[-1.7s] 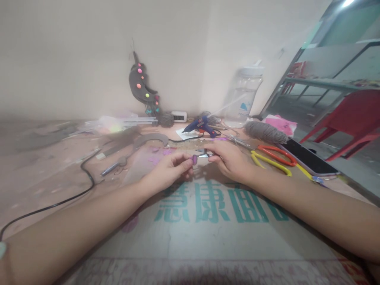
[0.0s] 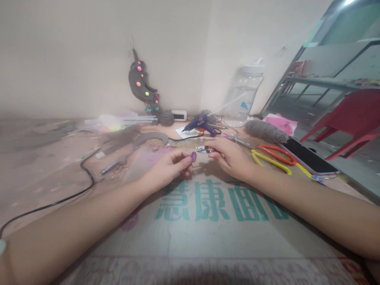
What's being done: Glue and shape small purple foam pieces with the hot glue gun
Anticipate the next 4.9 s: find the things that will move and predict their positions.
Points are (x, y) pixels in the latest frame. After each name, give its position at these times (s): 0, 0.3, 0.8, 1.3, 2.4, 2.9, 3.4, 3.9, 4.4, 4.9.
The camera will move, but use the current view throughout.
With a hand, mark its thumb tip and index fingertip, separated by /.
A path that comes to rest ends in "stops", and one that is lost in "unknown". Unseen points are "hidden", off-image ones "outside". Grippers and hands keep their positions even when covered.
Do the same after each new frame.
small purple foam piece with grey yarn: (194, 157) (193, 156) (194, 157) (194, 157) (194, 157) (194, 156) (196, 158) (198, 157) (197, 163) (198, 165)
right hand: (208, 155)/(202, 148) (206, 157)/(201, 151) (206, 156)/(201, 150) (207, 155)/(202, 150) (206, 155)/(201, 150) (208, 150)/(200, 143) (202, 152)/(199, 155) (201, 157)/(201, 162) (201, 162)/(202, 166) (200, 161)/(201, 165)

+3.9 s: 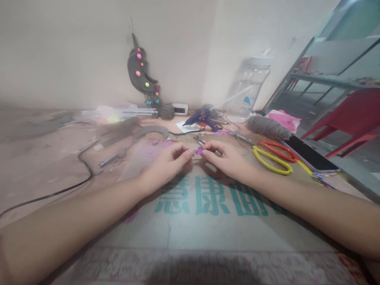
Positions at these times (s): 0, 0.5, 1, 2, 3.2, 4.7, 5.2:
small purple foam piece with grey yarn: (199, 151) (199, 157) (199, 160) (198, 155) stops
right hand: (202, 152)/(202, 157) (203, 156)/(203, 160) (202, 156)/(202, 160) (200, 154)/(201, 161) (198, 159)/(196, 160) (200, 156)/(198, 158) (200, 154)/(200, 159)

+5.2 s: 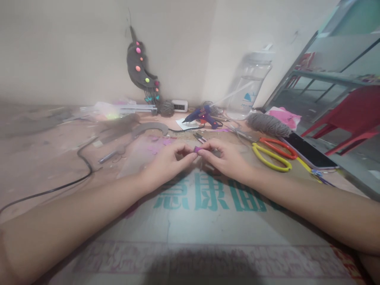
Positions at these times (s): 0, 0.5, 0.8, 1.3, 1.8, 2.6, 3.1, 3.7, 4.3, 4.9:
small purple foam piece with grey yarn: (197, 150) (195, 145) (193, 144) (196, 148) (197, 150) (195, 148) (193, 147) (193, 142) stops
blue hot glue gun: (199, 115) (199, 115) (199, 115) (199, 115) (199, 115) (200, 115) (208, 102) (236, 140) (231, 151) (230, 152)
left hand: (197, 154)/(195, 158) (194, 149)/(192, 155) (193, 149)/(192, 154) (195, 151)/(193, 157) (195, 152)/(193, 158) (194, 149)/(191, 155) (193, 148)/(190, 155) (192, 144)/(189, 151) stops
right hand: (200, 151)/(200, 156) (200, 152)/(198, 146) (200, 152)/(199, 156) (203, 144)/(200, 145) (203, 147)/(202, 150) (200, 122)/(204, 120) (206, 113)/(206, 116) (226, 147)/(225, 149) (219, 157)/(223, 156) (219, 157)/(224, 158)

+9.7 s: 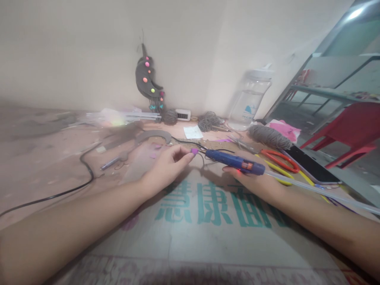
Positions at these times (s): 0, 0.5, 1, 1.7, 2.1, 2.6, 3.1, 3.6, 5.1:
blue hot glue gun: (235, 162) (234, 162) (235, 162) (245, 147) (220, 118) (206, 123) (203, 123) (199, 116) (204, 123)
right hand: (222, 166)/(228, 168) (223, 166)/(227, 168) (223, 167)/(228, 170) (237, 153)/(228, 158) (217, 124)/(216, 125) (207, 129)/(209, 127) (206, 133)/(211, 136) (206, 128)/(206, 128) (202, 170)/(209, 171)

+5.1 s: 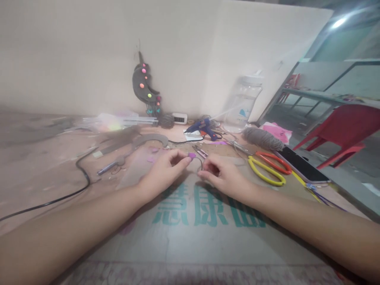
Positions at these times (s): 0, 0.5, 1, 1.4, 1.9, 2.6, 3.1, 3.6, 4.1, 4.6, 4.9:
small purple foam piece with grey yarn: (192, 156) (194, 158) (195, 160) (197, 163) (199, 168) (196, 160) (198, 163) (195, 164) (197, 167) (198, 166) (199, 169)
left hand: (193, 158)/(189, 164) (194, 160)/(191, 166) (194, 163)/(193, 167) (195, 165)/(193, 171) (197, 170)/(193, 176) (196, 163)/(191, 169) (199, 168)/(194, 171) (198, 169)/(193, 173) (199, 171)/(195, 176) (199, 170)/(197, 172) (197, 165)/(193, 171)
right hand: (198, 173)/(206, 174) (200, 168)/(201, 156) (204, 162)/(203, 166) (204, 162)/(204, 168) (205, 163)/(205, 167) (201, 164)/(200, 155) (201, 167)/(199, 169) (199, 168)/(199, 167) (198, 168)/(201, 170) (201, 167)/(202, 169) (199, 171)/(197, 168)

